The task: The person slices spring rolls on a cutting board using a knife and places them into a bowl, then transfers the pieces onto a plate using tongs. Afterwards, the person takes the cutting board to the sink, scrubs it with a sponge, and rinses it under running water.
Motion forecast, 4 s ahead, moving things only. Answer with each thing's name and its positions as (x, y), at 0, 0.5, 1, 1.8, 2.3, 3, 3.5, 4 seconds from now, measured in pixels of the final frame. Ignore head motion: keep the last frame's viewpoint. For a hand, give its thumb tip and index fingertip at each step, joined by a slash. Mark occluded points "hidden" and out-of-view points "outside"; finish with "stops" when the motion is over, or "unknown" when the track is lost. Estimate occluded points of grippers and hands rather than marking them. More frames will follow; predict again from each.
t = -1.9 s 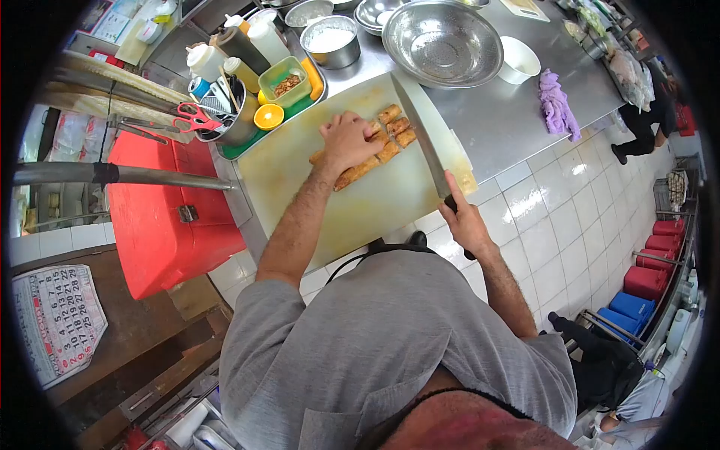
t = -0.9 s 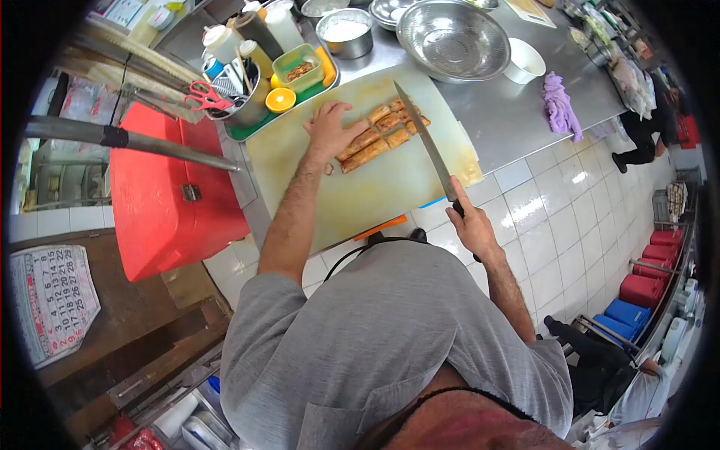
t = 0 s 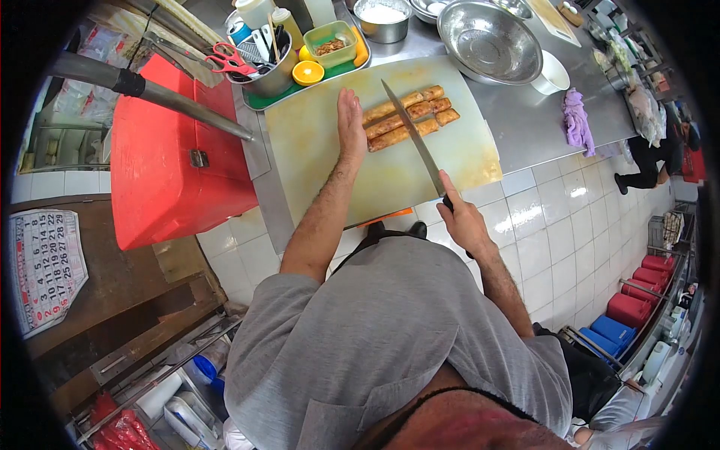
long black-handled kitchen knife: (426, 161) (418, 159) (410, 157) (408, 151) (406, 154) (406, 158) (418, 149) (567, 177)
left hand: (354, 100)/(343, 90) (358, 150)/(351, 118) (357, 88)/(349, 75) (393, 70)/(381, 66) (391, 77)/(382, 69) (390, 76)/(382, 65) (362, 40)/(362, 45) (535, 121)/(533, 100)

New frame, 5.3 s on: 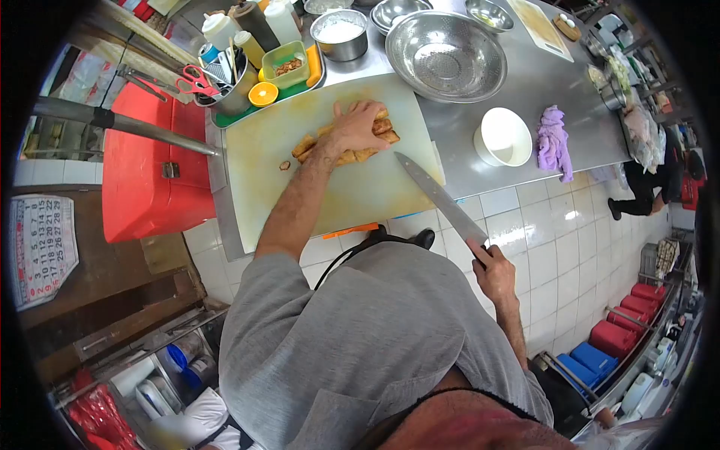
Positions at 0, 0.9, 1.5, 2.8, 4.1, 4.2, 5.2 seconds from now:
long black-handled kitchen knife: (450, 210) (466, 206) (556, 188) (422, 228) (536, 212) (561, 209) (582, 201)
bunch of fried spring rolls: (349, 139) (332, 144) (332, 144) (336, 143) (492, 135) (509, 134) (482, 130)
left hand: (385, 145)/(381, 108) (428, 161)/(425, 134) (511, 146)/(506, 133) (328, 167)/(302, 132) (505, 168)/(482, 117) (528, 163)/(504, 115) (482, 135)/(485, 121)
right hand: (478, 262)/(471, 242) (486, 254)/(481, 233) (577, 229)/(565, 206) (471, 268)/(460, 253) (555, 270)/(552, 246) (575, 261)/(573, 236) (597, 254)/(595, 229)

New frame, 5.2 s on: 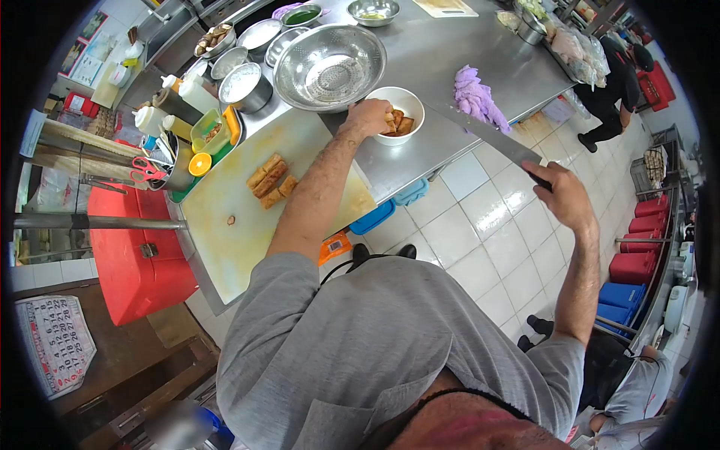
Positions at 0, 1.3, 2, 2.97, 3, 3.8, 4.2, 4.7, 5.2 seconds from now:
long black-handled kitchen knife: (499, 143) (332, 190) (433, 178) (490, 175) (491, 176) (500, 187) (498, 187) (498, 182) (494, 181)
bunch of fried spring rolls: (396, 121) (275, 166) (374, 125) (396, 114) stops
left hand: (385, 127)/(385, 112) (289, 179)/(265, 160) (379, 151)/(350, 123) (380, 126)/(387, 113) (387, 122)/(395, 110) (406, 107)/(404, 95) (399, 113)/(401, 104) (409, 128)/(411, 116) (393, 122)/(393, 110)
right hand: (543, 191)/(528, 165) (376, 220)/(361, 207) (479, 224)/(463, 205) (527, 238)/(521, 210) (526, 237)/(521, 209) (521, 247)/(521, 222) (520, 247)/(520, 221) (520, 242)/(520, 216) (517, 240)/(516, 214)

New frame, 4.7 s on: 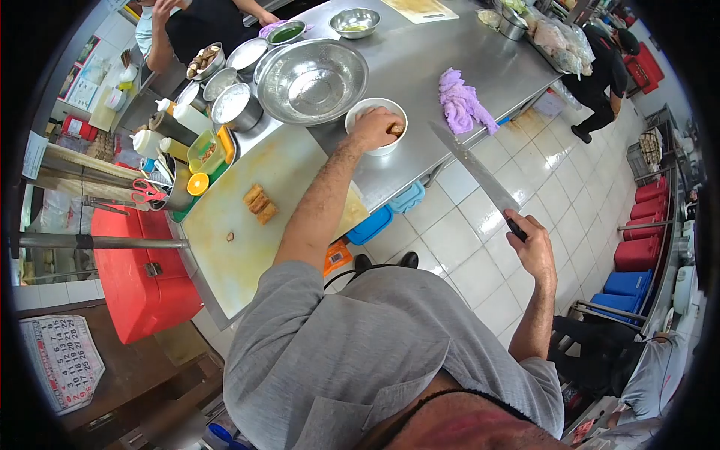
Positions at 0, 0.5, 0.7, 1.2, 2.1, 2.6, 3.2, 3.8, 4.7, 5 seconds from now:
long black-handled kitchen knife: (485, 180) (480, 180) (434, 182) (340, 229) (468, 173) (440, 206) (377, 216) (307, 190) (316, 190) (316, 190)
white paper bowl: (377, 126) (377, 126) (377, 126) (377, 126) (377, 126) (377, 126) (377, 126) (377, 126) (380, 124) (391, 132)
bunch of fried spring rolls: (385, 128) (382, 126) (382, 126) (264, 201) (382, 124) (381, 126) (383, 128) (380, 124) (386, 125) (395, 134)
left hand: (395, 135)/(396, 123) (377, 130)/(377, 119) (295, 142)/(297, 148) (270, 219)/(252, 192) (384, 135)/(370, 121) (375, 122)/(370, 120) (384, 108)/(379, 109) (360, 119)/(359, 119) (382, 110)/(379, 107) (384, 120)/(381, 116)
right hand: (512, 237)/(510, 212) (509, 236)/(505, 209) (487, 241)/(477, 217) (390, 254)/(373, 242) (513, 222)/(501, 198) (500, 256)/(489, 235) (432, 240)/(412, 226) (358, 190)/(351, 181) (398, 131)/(403, 129) (408, 141)/(414, 141)

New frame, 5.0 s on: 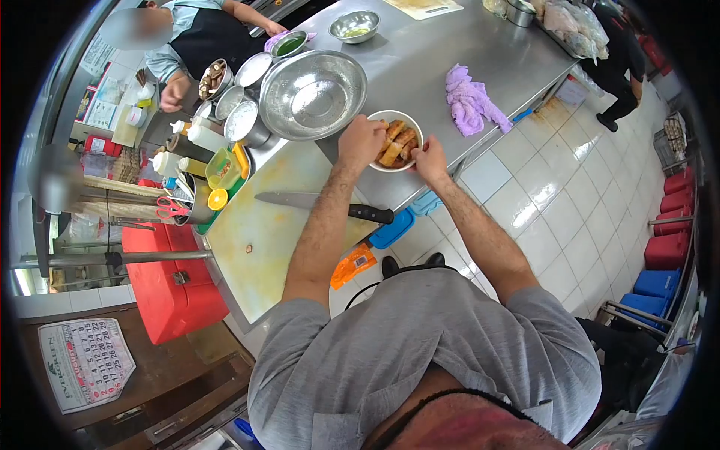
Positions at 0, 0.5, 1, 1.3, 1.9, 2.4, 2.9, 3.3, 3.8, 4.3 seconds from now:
white paper bowl: (394, 141) (409, 171) (487, 225) (542, 299) (567, 340) (598, 326) (618, 334) (609, 398) outside outside
bunch of fried spring rolls: (396, 144) (409, 180) (487, 230) (545, 306) (570, 349) (600, 333) (618, 340) (610, 398) outside outside
left hand: (382, 131)/(380, 127) (414, 167)/(412, 159) (472, 178)/(471, 164) (543, 275)/(547, 266) (573, 333)/(577, 322) (601, 314)/(598, 307) (616, 332)/(616, 327) (620, 380)/(624, 377) (573, 280)/(568, 272) (539, 284)/(533, 278)
right hand: (411, 149)/(418, 149) (428, 184)/(435, 185) (497, 250)/(503, 252) (540, 315)/(543, 320) (558, 346)/(561, 350) (585, 335)/(587, 338) (602, 341)/(602, 346) (590, 402)/(589, 406) outside (584, 441)/(583, 442)

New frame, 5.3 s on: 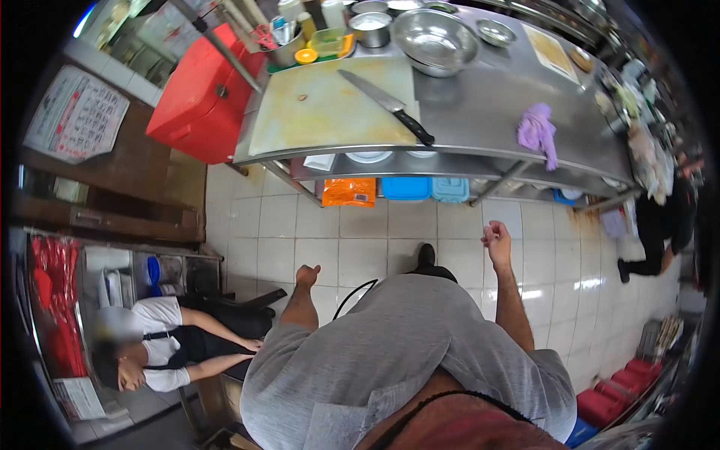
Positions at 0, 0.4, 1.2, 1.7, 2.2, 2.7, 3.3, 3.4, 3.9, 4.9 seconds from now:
long black-handled kitchen knife: (387, 102) (380, 99) (373, 97) (373, 97) (373, 97) (373, 97) (373, 97) (373, 97) (373, 97) hidden
small spring roll scrap: (302, 98) (302, 98) (303, 96) (189, 89) (163, 97) (153, 83) (164, 82) (155, 88) (156, 76) (207, 20)
left hand: (322, 267)/(311, 272) (323, 240)/(318, 243) (243, 272)/(247, 276) (207, 254)/(208, 256) (187, 249)/(188, 253) (143, 174)/(144, 175) (148, 110)/(149, 107) (152, 98)/(154, 95) (154, 78)/(156, 74) (205, 22)/(208, 20)
right hand: (486, 228)/(488, 224) (398, 128)/(396, 121) (303, 96)/(305, 96) (190, 88)/(192, 88) (164, 96)/(164, 94) (153, 83)/(155, 82) (164, 82)/(164, 82) (155, 88)/(156, 87) (155, 77)/(157, 77) (196, 28)/(199, 27)

